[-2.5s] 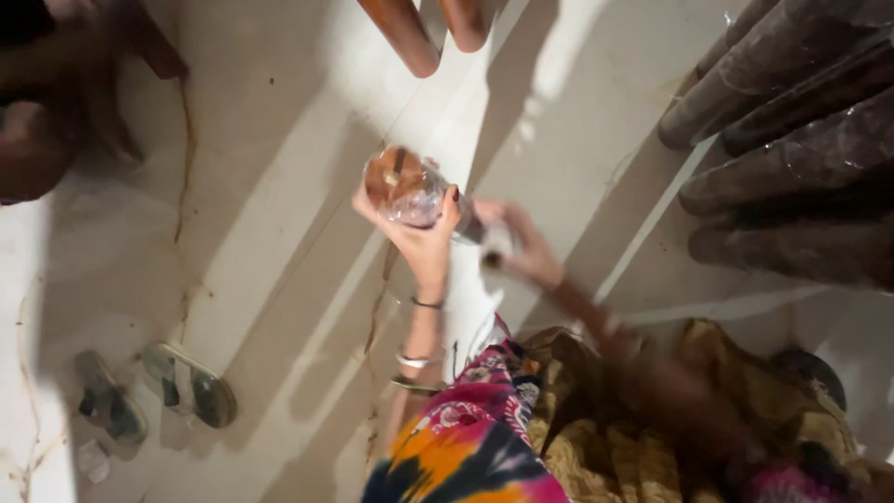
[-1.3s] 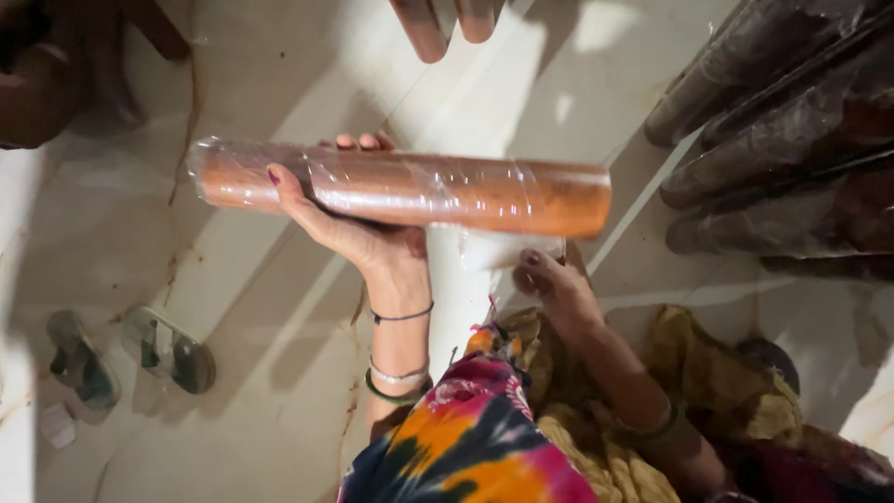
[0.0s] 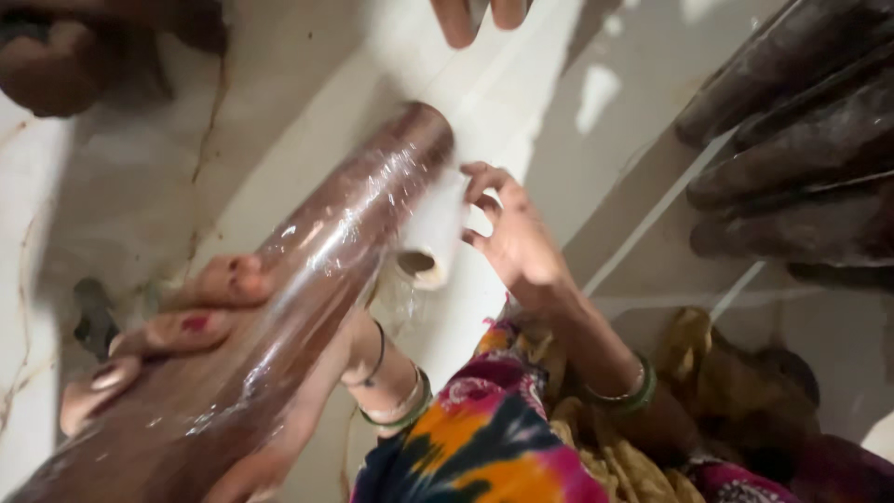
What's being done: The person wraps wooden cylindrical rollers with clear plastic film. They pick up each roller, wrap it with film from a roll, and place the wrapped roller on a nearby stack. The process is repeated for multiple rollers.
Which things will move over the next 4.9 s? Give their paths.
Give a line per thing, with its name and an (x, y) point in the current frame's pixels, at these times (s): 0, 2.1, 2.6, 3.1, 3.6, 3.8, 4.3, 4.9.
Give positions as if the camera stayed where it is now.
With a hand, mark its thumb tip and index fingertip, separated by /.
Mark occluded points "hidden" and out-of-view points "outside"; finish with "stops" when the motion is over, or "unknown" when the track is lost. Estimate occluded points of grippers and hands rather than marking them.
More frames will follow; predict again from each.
roll of clear plastic film: (433, 235) (681, 335) (595, 339) (592, 327) (631, 245) (654, 205) (629, 93) (687, 154)
brown wooden roller: (265, 328) hidden (714, 92) (773, 92) stops
brown wooden roller: (510, 14) (510, 14) (510, 14) (510, 14) outside (516, 99) (524, 183) (524, 167)
left hand: (179, 418)/(196, 350) (310, 285)/(282, 272) (710, 163)/(693, 89) (677, 87)/outside outside (555, 104)/(518, 65) (553, 225)/(517, 132) (591, 175)/(603, 139)
right hand: (480, 210)/(474, 186) (669, 389)/(657, 316) (583, 363)/(588, 329) (583, 343)/(591, 301) (613, 251)/(618, 226) (631, 216)/(644, 183) (683, 68)/(639, 56) (850, 122)/(681, 18)

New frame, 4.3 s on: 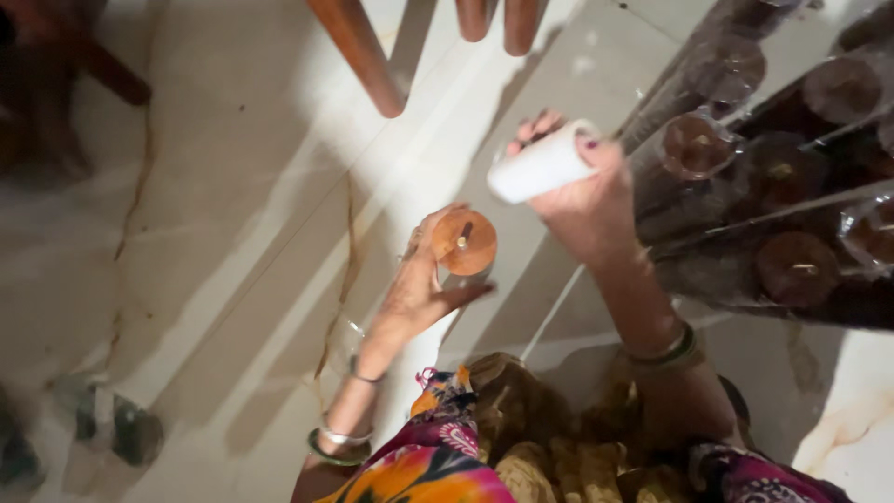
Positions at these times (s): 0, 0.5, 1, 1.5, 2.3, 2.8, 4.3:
roll of clear plastic film: (545, 163) (596, 230) (567, 286) (528, 304) (552, 324) (574, 186) (460, 241)
brown wooden roller: (461, 249) (455, 244) (445, 235) (445, 235) (445, 235) (445, 235) (387, 202)
left hand: (493, 286)/(450, 201) (513, 256)/(519, 225) (497, 259)/(507, 227) (474, 252)/(481, 237) (508, 315)/(505, 272) unknown
right hand: (587, 142)/(549, 131) (721, 198)/(576, 106) (640, 278)/(526, 202) (600, 298)/(482, 218) (577, 339)/(485, 227) (578, 185)/(523, 124) (448, 257)/(433, 195)

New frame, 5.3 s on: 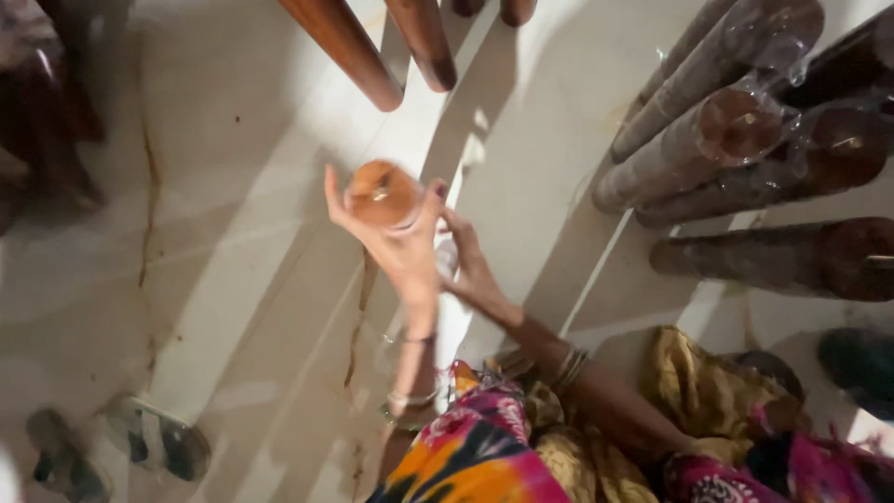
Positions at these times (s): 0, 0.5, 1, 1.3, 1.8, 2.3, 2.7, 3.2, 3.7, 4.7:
roll of clear plastic film: (446, 256) (443, 260) (447, 308) (461, 277) (516, 241) (536, 350) (547, 415) (517, 246) (540, 327) (423, 404)
brown wooden roller: (394, 205) (379, 241) (362, 262) (372, 276) (371, 363) outside (186, 448) (374, 351) (322, 389) (240, 455)
left hand: (429, 195)/(354, 175) (421, 235)/(359, 216) (337, 242)/(343, 232) (293, 272)/(327, 242) (255, 327)/(309, 287) outside/(214, 476) (177, 428)/(246, 311) (260, 325)/(312, 282) (273, 378)/(311, 313) outside
right hand: (423, 266)/(438, 197) (430, 259)/(417, 210) (426, 326)/(468, 258) (494, 297)/(498, 235) (536, 340)/(488, 281) (450, 314)/(399, 246) (476, 359)/(429, 382) (552, 270)/(472, 274) (526, 387)/(489, 290) (473, 380)/(457, 357)

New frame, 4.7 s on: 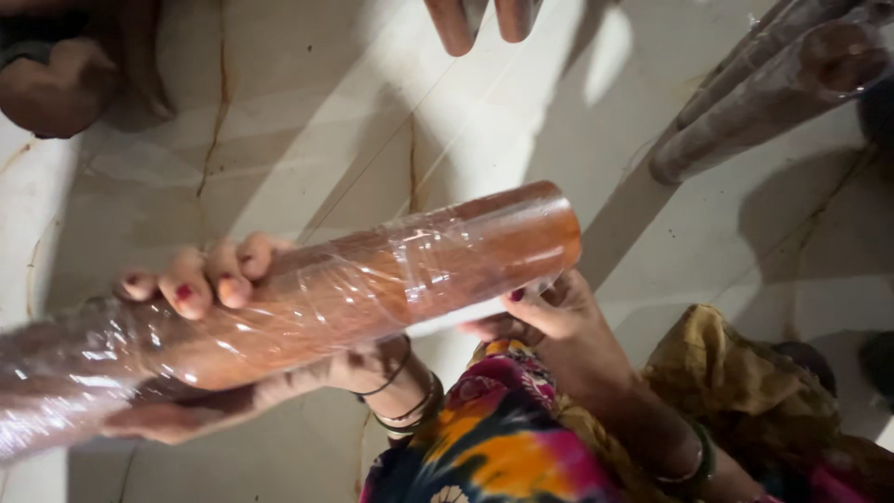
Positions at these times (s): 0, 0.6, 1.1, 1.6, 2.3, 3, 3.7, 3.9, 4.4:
roll of clear plastic film: (461, 316) (565, 376) (464, 444) (599, 355) (596, 302) (648, 170) (559, 89) (547, 82) (553, 122)
brown wooden roller: (300, 310) (279, 426) (317, 408) (254, 268) outside outside hidden hidden hidden
wooden roller with dark end: (514, 20) (514, 20) (514, 20) (514, 20) (514, 20) (499, 29) (521, 215) stops
left hand: (124, 447)/(175, 321) (188, 480)/(227, 438) (158, 425)/(159, 385) (298, 267)/(279, 228) outside (525, 64)/(480, 32) (480, 174)/(481, 123) (506, 122)/(500, 94) (507, 93)/(512, 70)
right hand: (513, 299)/(499, 278) (651, 358)/(545, 315) (487, 477)/(443, 433) (598, 381)/(580, 326) (589, 296)/(581, 274) (720, 149)/(660, 140) (616, 44)/(564, 50) (599, 32)/(540, 42) (578, 98)/(517, 99)

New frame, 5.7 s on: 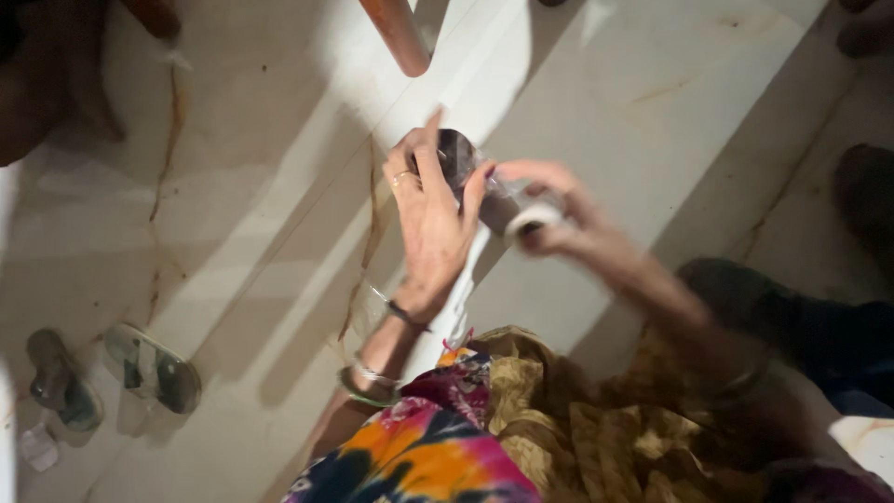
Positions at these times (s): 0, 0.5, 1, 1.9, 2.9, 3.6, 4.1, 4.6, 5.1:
roll of clear plastic film: (532, 224) (531, 201) (502, 200) (476, 186) (460, 251) (490, 273) (441, 373) (469, 391) (466, 299)
wooden roller with dark end: (468, 175) (463, 155) (434, 132) (438, 146) (385, 212) (335, 269) (363, 275) (209, 317) (208, 404)
left hand: (493, 174)/(443, 111) (458, 116)/(463, 98) (465, 101)/(411, 74) (461, 188)/(421, 126) (306, 211)/(341, 193) (229, 243)/(301, 211) (240, 227)/(315, 213) (141, 343)/(197, 265) outside/(5, 452)
right hand: (526, 229)/(506, 163) (515, 221)/(504, 158) (485, 210)/(485, 153) (475, 186)/(454, 162) (453, 272)/(532, 212) (527, 211)/(523, 174) (480, 361)/(453, 338) (488, 410)/(458, 368) (477, 288)/(466, 260)

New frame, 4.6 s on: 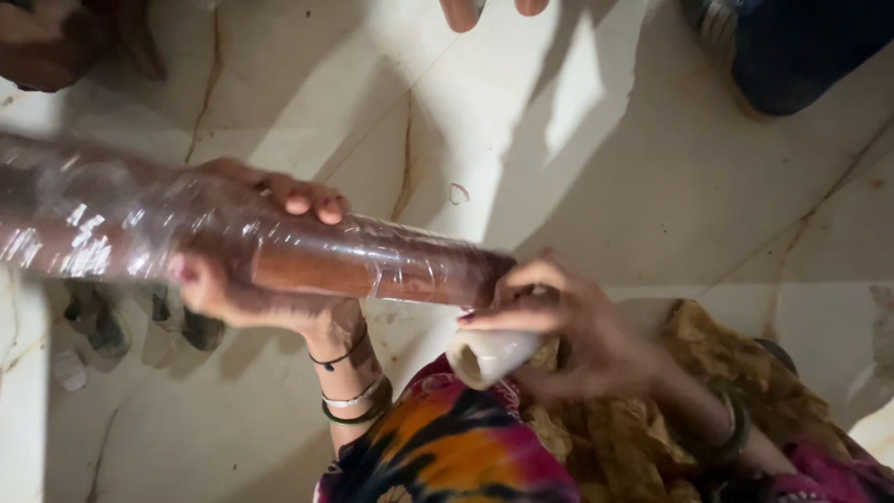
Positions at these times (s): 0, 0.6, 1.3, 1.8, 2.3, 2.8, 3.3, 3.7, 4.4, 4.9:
roll of clear plastic film: (496, 349) (501, 260) (547, 225) (488, 370) (824, 343) outside outside (839, 306) (856, 163) (779, 36)
wooden roller with dark end: (258, 240) (252, 323) (298, 268) (270, 325) (419, 300) outside outside hidden hidden hidden
brown wooden roller: hidden hidden hidden outside outside outside outside outside (595, 113) (652, 165)
left hand: (196, 256)/(250, 189) outside/(74, 335) (132, 294)/(201, 220) (104, 396)/(179, 287) (275, 322)/(275, 192) outside outside outside (649, 121)/(621, 91) (681, 183)/(661, 123)
right hand: (512, 371)/(488, 325) (513, 249)/(504, 221) (555, 292)/(566, 238) (499, 424)/(462, 351) (776, 382)/(755, 328) outside (893, 335)/(884, 317) (837, 287)/(825, 268) outside/(865, 124) outside/(771, 4)

